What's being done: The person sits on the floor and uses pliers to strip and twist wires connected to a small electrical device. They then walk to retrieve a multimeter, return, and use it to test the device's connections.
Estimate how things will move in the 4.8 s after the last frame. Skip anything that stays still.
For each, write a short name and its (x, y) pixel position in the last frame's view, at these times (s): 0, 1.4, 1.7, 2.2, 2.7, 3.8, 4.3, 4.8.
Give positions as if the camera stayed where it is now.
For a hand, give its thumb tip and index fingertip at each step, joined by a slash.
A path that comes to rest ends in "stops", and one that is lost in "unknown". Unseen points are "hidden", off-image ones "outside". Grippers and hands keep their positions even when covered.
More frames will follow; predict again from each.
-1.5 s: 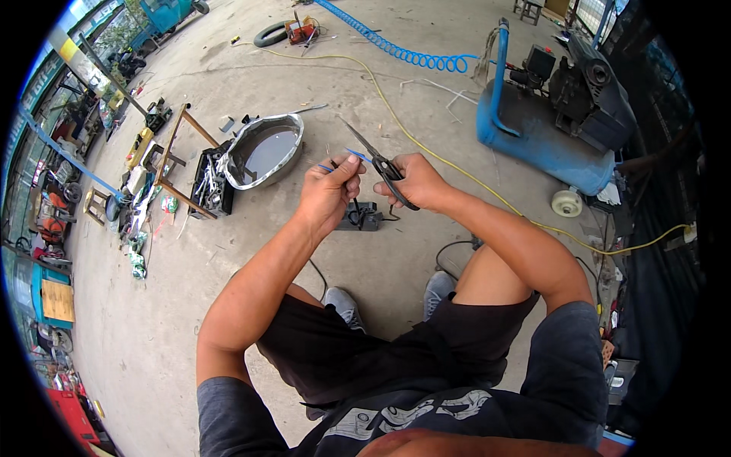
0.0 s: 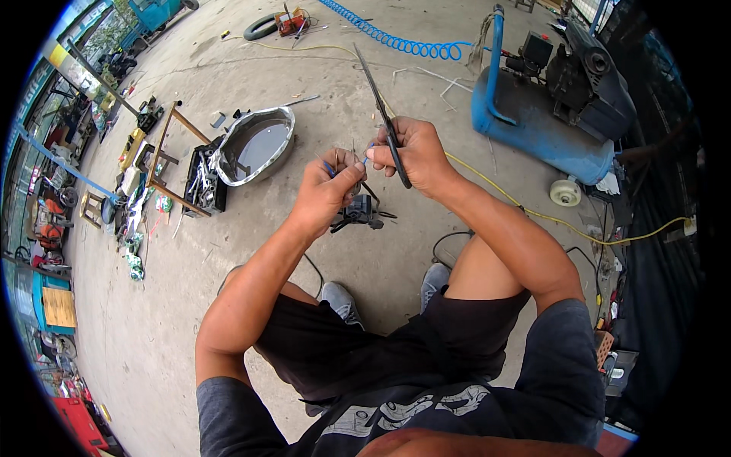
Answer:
black-handled scissors: (384, 117) (370, 168) (370, 167) (370, 166) (371, 166) (373, 162) (372, 164) (353, 156)
black power cord with plug and stripped wires: (361, 197) (343, 193) (344, 191) (346, 191) (346, 189) (347, 193) (346, 199) (366, 191)
left hand: (360, 165)/(360, 172) (339, 159)/(336, 168) (339, 158)/(335, 167) (341, 158)/(336, 167) (340, 156)/(335, 166) (343, 164)/(342, 168) (339, 175)/(338, 169) (331, 154)/(335, 150)
right hand: (371, 149)/(379, 147) (375, 201)/(392, 181) (373, 201)/(393, 184) (375, 197)/(394, 181) (379, 192)/(395, 179) (386, 184)/(398, 163) (386, 183)/(397, 157) (369, 183)/(381, 163)

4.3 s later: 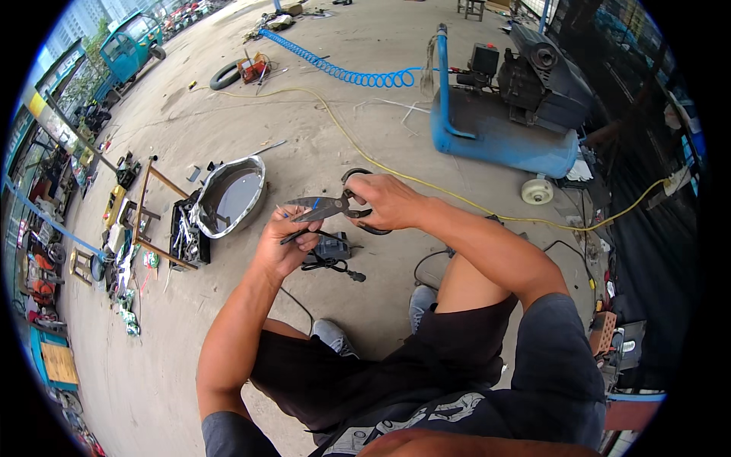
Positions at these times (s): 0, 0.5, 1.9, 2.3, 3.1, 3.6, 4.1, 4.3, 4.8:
black-handled scissors: (337, 206) (318, 200) (329, 199) (331, 190) (348, 149) (349, 150) (350, 149) (344, 154) (385, 131)
black power cord with plug and stripped wires: (316, 242) (334, 232) (315, 217) (314, 212) (331, 222) (334, 223) (332, 223) (334, 222) (327, 224)
left hand: (306, 221)/(305, 216) (296, 203)/(300, 199) (309, 181)/(293, 204) (302, 177)/(301, 192) (320, 196)/(320, 206) (326, 200)/(325, 209) (323, 199)/(324, 208) (326, 200)/(328, 209) (317, 202)/(314, 211)
right hand: (353, 221)/(359, 195) (337, 224)/(346, 202) (331, 222)/(347, 219) (330, 217)/(350, 213) (336, 187)/(342, 169) (335, 184)/(350, 169) (332, 187)/(343, 171) (332, 189)/(343, 172) (361, 147)/(376, 150)

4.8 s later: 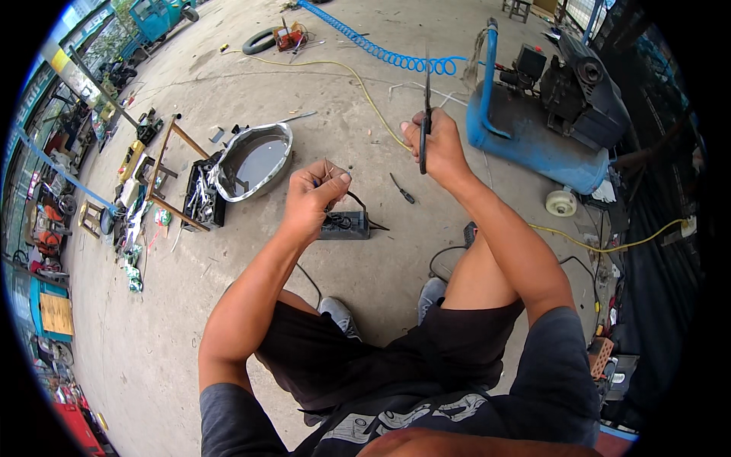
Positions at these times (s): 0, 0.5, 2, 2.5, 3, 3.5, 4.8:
black-handled scissors: (427, 114) (378, 127) (369, 143) (387, 162) (375, 172) stops
left hand: (348, 176)/(344, 185) (368, 189)/(362, 197) (357, 173)/(357, 181) (336, 163)/(339, 166) (341, 166)/(341, 173) (344, 166)/(345, 169) (344, 167)/(346, 167)
right hand: (401, 126)/(415, 133) (366, 160)/(380, 146) (369, 171)/(386, 157) (382, 196)/(403, 173) (376, 206)/(401, 182) stops

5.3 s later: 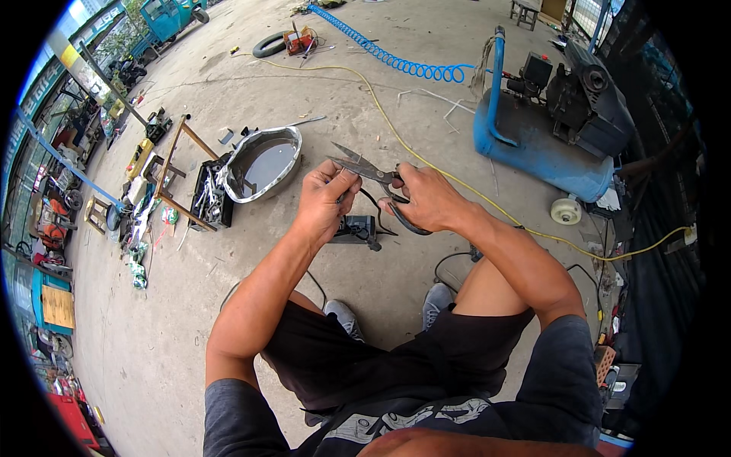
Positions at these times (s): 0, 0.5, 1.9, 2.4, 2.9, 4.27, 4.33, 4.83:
black-handled scissors: (380, 177) (380, 175) (379, 177) (373, 177) (374, 176) (424, 135) (422, 137) (408, 138)
left hand: (353, 170)/(354, 172) (354, 170)/(354, 171) (351, 173)/(354, 176) (353, 169)/(351, 182) (359, 164)/(354, 184) (378, 179)/(371, 172) (377, 181)/(371, 169) (364, 183)/(361, 159)
right hand: (384, 207)/(405, 185) (385, 204)/(404, 182) (383, 205)/(403, 182) (375, 208)/(400, 193) (375, 207)/(400, 195) (405, 148)/(412, 149) (403, 151)/(409, 150) (390, 161)/(396, 151)

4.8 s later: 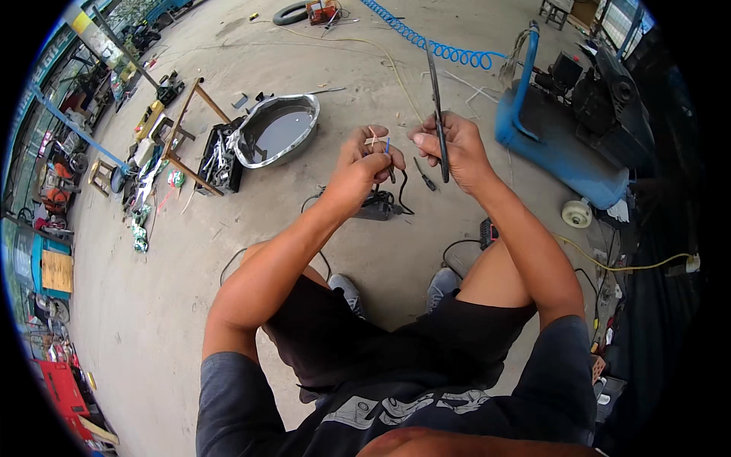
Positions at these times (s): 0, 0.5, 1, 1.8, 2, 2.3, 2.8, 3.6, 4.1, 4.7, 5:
black-handled scissors: (439, 117) (422, 125) (432, 124) (417, 137) (414, 136) (420, 142) (432, 130) (418, 137) (432, 121) (406, 138) (421, 135)
black power cord with plug and stripped wires: (400, 183) (406, 187) (401, 181) (393, 209) (390, 207) (392, 208) (391, 206) (389, 205) stops
left hand: (388, 157)/(387, 132) (397, 172)/(394, 133) (395, 156)/(396, 148) (410, 180)/(406, 189) (409, 178)/(403, 189) (410, 182)/(402, 187) (403, 178)/(396, 183) (400, 177)/(392, 182) (397, 173)/(393, 177) stops
right hand: (418, 137)/(424, 128) (406, 150)/(413, 140) (411, 147)/(418, 137) (411, 168)/(421, 156) (411, 167)/(425, 157) (419, 173)/(427, 169) (417, 153)/(432, 153) (409, 167)/(417, 158) (416, 151)/(430, 141) (411, 164)/(422, 147) (407, 162)/(416, 153)

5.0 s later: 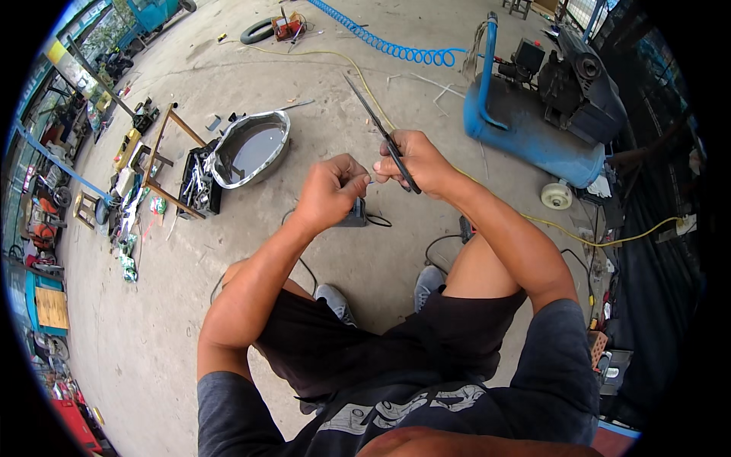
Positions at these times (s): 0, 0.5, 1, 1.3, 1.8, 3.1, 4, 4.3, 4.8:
black-handled scissors: (386, 137) (380, 138) (372, 137) (386, 133) (410, 122) (497, 175) (486, 308) (473, 315) (473, 316)
black power cord with plug and stripped wires: (360, 206) (358, 205) (361, 205) (361, 205) (358, 204) (277, 221) (290, 213) (291, 211) (305, 206)
left hand: (365, 179)/(361, 183) (365, 174)/(360, 179) (367, 175)/(361, 180) (368, 177)/(362, 182) (357, 169)/(354, 176) (269, 151)/(269, 144) (271, 148)/(276, 139) (277, 144)/(283, 135) (291, 138)/(298, 133)
right hand: (375, 165)/(384, 156) (383, 163)/(391, 142) (375, 166)/(389, 143) (375, 165)/(387, 151) (392, 139)/(402, 139) (490, 189)/(500, 189) (469, 311)/(476, 309) (466, 325)/(474, 320) (454, 326)/(458, 328)

